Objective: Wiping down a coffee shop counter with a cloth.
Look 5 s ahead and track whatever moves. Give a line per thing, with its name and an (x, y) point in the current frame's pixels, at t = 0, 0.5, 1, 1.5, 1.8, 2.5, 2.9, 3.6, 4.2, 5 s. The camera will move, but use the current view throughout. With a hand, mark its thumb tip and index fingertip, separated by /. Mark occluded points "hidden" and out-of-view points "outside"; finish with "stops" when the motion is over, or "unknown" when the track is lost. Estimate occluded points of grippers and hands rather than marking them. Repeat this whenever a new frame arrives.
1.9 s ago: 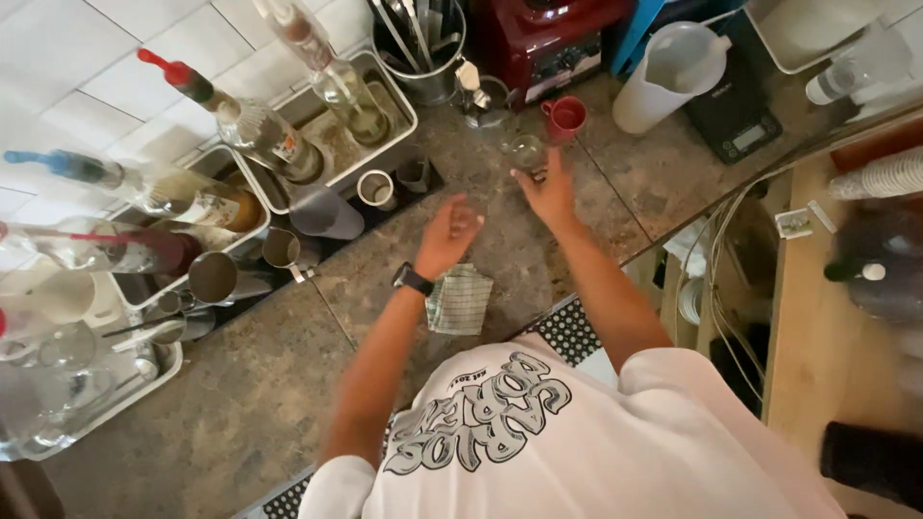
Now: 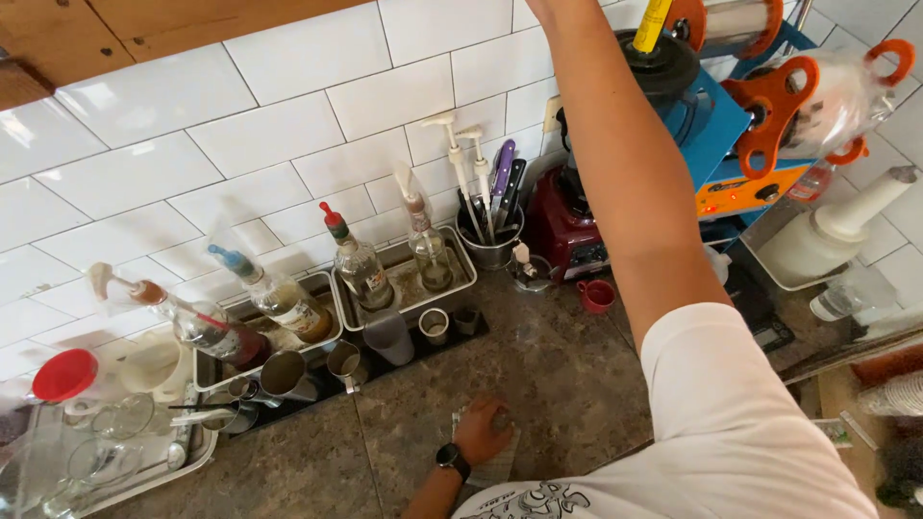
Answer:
green checked cloth: (490, 450) (492, 449) (503, 434) (499, 434) (490, 437) (489, 442) (489, 439) (493, 436) (489, 420) (558, 409)
small red cup: (597, 296) (597, 296) (602, 294) (616, 288) (676, 92) hidden hidden hidden hidden hidden
left hand: (510, 427)/(505, 411) (513, 424)/(508, 408) (516, 410)/(511, 405) (517, 410)/(512, 401) (511, 412)/(505, 400) (507, 414)/(502, 404) (507, 413)/(503, 404) (422, 437)/(411, 427) (421, 453)/(408, 425) (561, 391)/(547, 350)

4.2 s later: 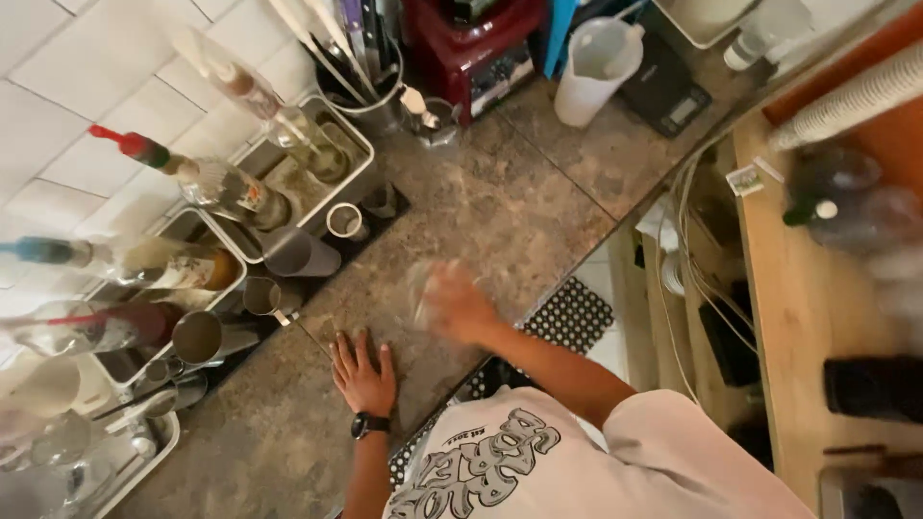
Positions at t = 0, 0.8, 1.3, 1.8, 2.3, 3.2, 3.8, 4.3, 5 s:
green checked cloth: (436, 296) (488, 260) (637, 150) (623, 147) (521, 237) (446, 269) (366, 387) (283, 497) (307, 454)
translucent plastic measuring jug: (596, 71) (596, 71) (613, 51) (500, 195) (378, 298) (179, 483) (137, 509) (163, 495) (163, 495)
left hand: (386, 349)/(362, 331) (495, 239)/(468, 204) (614, 91)/(586, 19) (517, 228)/(454, 185) (419, 316)/(337, 306) (202, 498)/outside outside outside (306, 475)/(285, 455)
right hand: (441, 328)/(424, 292) (473, 290)/(475, 249) (603, 173)/(623, 140) (595, 171)/(607, 136) (520, 247)/(509, 222) (409, 286)/(440, 248) (384, 403)/(351, 380) outside/(268, 494) (315, 476)/(291, 452)

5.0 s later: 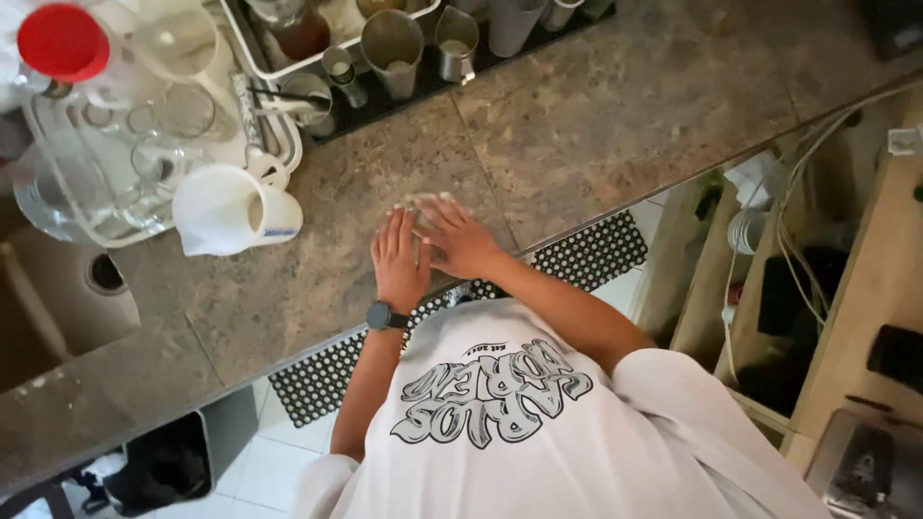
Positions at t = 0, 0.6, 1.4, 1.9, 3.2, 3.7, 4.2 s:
green checked cloth: (430, 221) (458, 204) (560, 194) (616, 132) (582, 92) (498, 109) (471, 131)
left hand: (425, 238)/(410, 211) (425, 249)/(408, 221) (489, 184)/(481, 173) (584, 129)/(601, 95) (602, 130)/(593, 91) (537, 134)/(532, 100) (512, 154)/(501, 125)
right hand: (430, 244)/(415, 211) (462, 218)/(467, 175) (544, 214)/(540, 181) (611, 161)/(612, 135) (617, 82)/(621, 46) (709, 92)/(738, 68) (709, 92)/(740, 66)

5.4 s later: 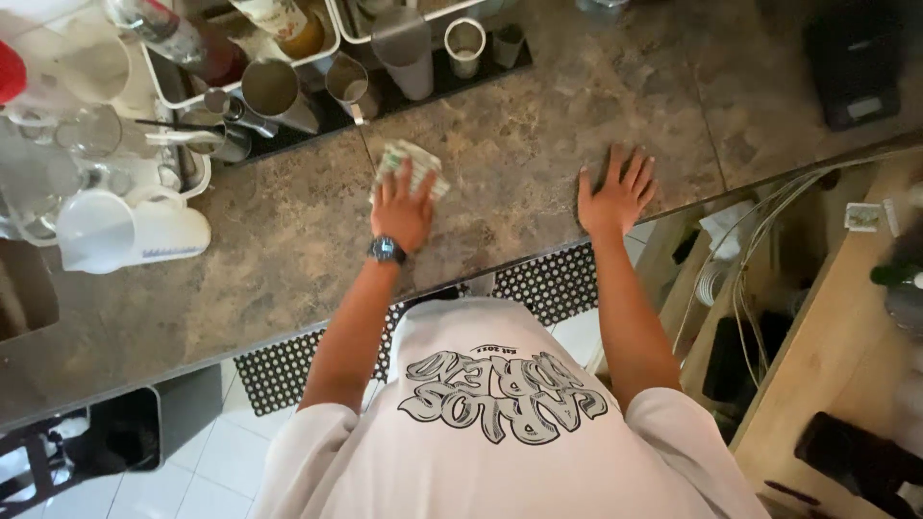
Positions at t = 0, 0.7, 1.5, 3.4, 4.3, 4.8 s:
green checked cloth: (410, 173) (491, 201) (521, 224) (617, 200) (626, 181) (545, 199)
left hand: (434, 200)/(439, 170) (383, 206)/(364, 173) (375, 211)/(353, 176) (385, 218)/(359, 187) stops
right hand: (581, 169)/(617, 146) (443, 214)/(464, 178) (491, 238)/(506, 199) (578, 198)/(596, 186) (606, 159)/(641, 148) (509, 206)/(529, 181)

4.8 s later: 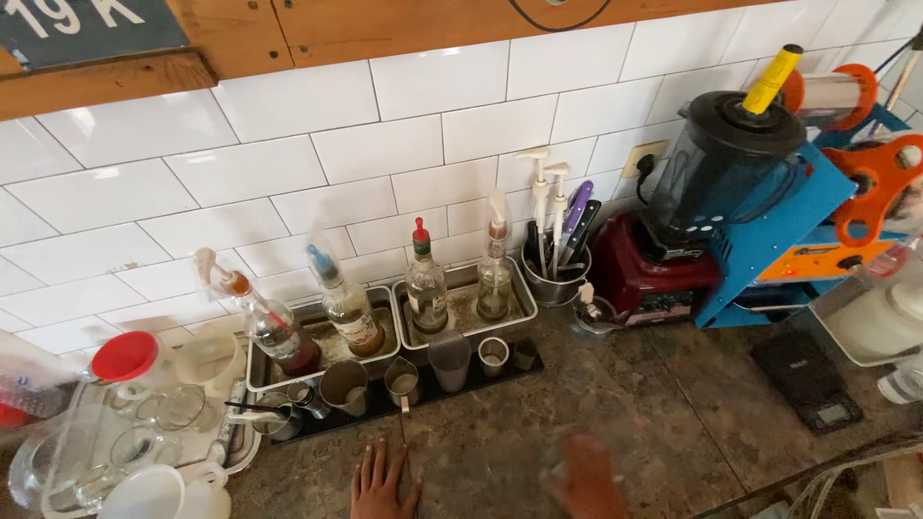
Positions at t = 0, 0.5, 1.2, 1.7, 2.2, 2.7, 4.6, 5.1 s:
green checked cloth: (580, 464) (621, 424) (584, 411) (563, 462) (579, 408) (633, 497) (598, 479) outside
right hand: (547, 471)/(562, 444) (587, 422)/(619, 397) (554, 414)/(582, 386) (529, 478)/(544, 444) (546, 411)/(575, 382) (599, 499)/(610, 467) (564, 470)/(581, 444) outside/(440, 509)

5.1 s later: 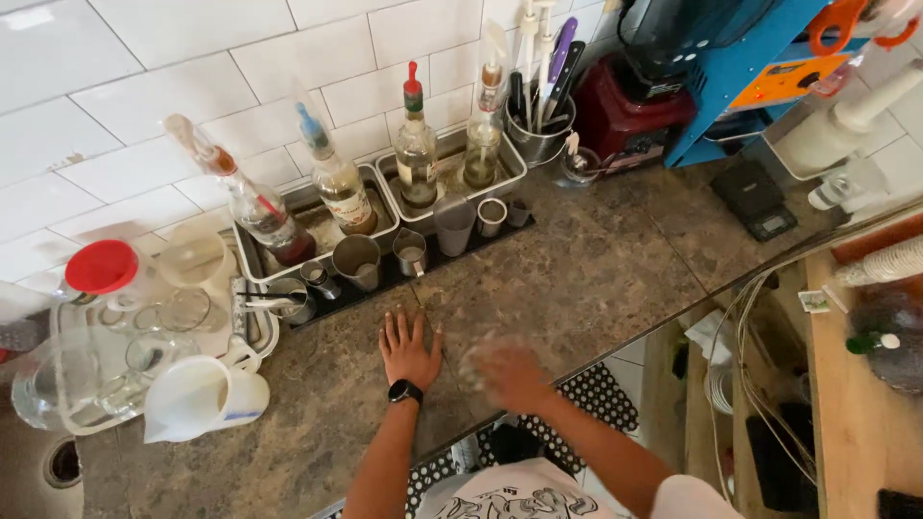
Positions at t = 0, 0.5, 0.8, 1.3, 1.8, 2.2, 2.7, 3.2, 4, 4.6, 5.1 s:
green checked cloth: (493, 363) (510, 300) (509, 362) (482, 314) (439, 330) (434, 306) (444, 319) (449, 362) (423, 359) (518, 382) (594, 297)
left hand: (441, 330)/(422, 308) (436, 330)/(420, 311) (433, 331)/(422, 313) (447, 334)/(429, 309) (469, 357)/(461, 329) (469, 328)/(458, 300) (478, 334)/(465, 304) (479, 372)/(482, 348) (457, 375)/(446, 345) (514, 388)/(517, 348) (463, 365)/(443, 334)
right hand: (477, 376)/(472, 349) (498, 309)/(506, 286) (494, 378)/(483, 352) (488, 302)/(482, 275) (573, 307)/(586, 292) (584, 312)/(602, 295) (586, 315)/(605, 294) (583, 318)/(604, 297) (586, 317)/(605, 296) (529, 360)/(524, 339) (587, 300)/(605, 281)

